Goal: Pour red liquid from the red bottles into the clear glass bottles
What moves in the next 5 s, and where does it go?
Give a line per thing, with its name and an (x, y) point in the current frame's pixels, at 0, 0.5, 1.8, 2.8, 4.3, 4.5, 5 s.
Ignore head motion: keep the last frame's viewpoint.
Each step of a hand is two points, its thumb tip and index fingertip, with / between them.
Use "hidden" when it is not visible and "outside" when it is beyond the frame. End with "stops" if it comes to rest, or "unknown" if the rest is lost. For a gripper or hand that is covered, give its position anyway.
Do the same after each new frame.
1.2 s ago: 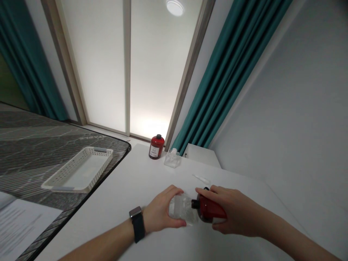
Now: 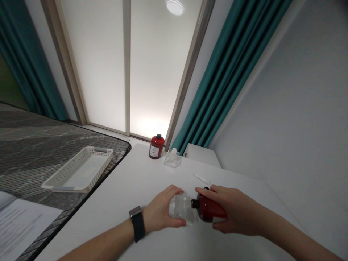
left hand: (184, 228)/(185, 195) (184, 227)/(185, 196) (185, 227)/(185, 196) (184, 227)/(185, 196) (182, 221)/(183, 195) (182, 222)/(184, 195) (193, 239)/(194, 190)
right hand: (220, 227)/(196, 190) (220, 227)/(196, 190) (220, 227)/(196, 190) (220, 228)/(196, 191) (209, 218)/(204, 183) (210, 213)/(213, 179) (211, 233)/(207, 186)

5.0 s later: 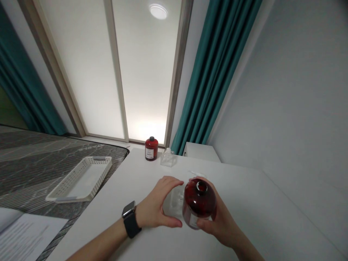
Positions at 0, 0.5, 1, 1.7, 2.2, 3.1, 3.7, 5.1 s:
red bottle with white label: (198, 204) (162, 184) (150, 177) (154, 184) (158, 184) (164, 180) (165, 179) (169, 176)
square clear glass bottle: (176, 203) (176, 203) (186, 181) (191, 162) (181, 192) (183, 194) (182, 196) (181, 198)
left hand: (183, 228)/(184, 185) (167, 200)/(165, 170) (153, 188)/(150, 168) (157, 196)/(157, 174) (158, 197)/(157, 171) (152, 189)/(167, 172) (154, 185)/(170, 172) (156, 174)/(176, 170)
right hand: (196, 219)/(196, 180) (185, 217)/(196, 177) (187, 190)/(191, 164) (193, 170)/(196, 146) (184, 203)/(185, 181) (186, 206)/(186, 183) (186, 208)/(185, 183) (185, 209)/(184, 184)

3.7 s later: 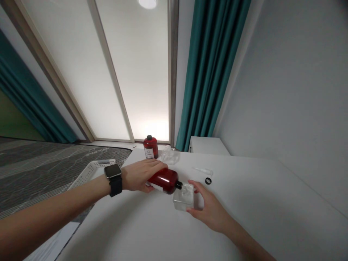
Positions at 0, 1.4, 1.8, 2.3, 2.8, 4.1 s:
left hand: (152, 187)/(168, 172) (154, 176)/(174, 170) (154, 176)/(174, 170) (154, 177)/(174, 169) (155, 177)/(174, 169) (157, 181)/(171, 165)

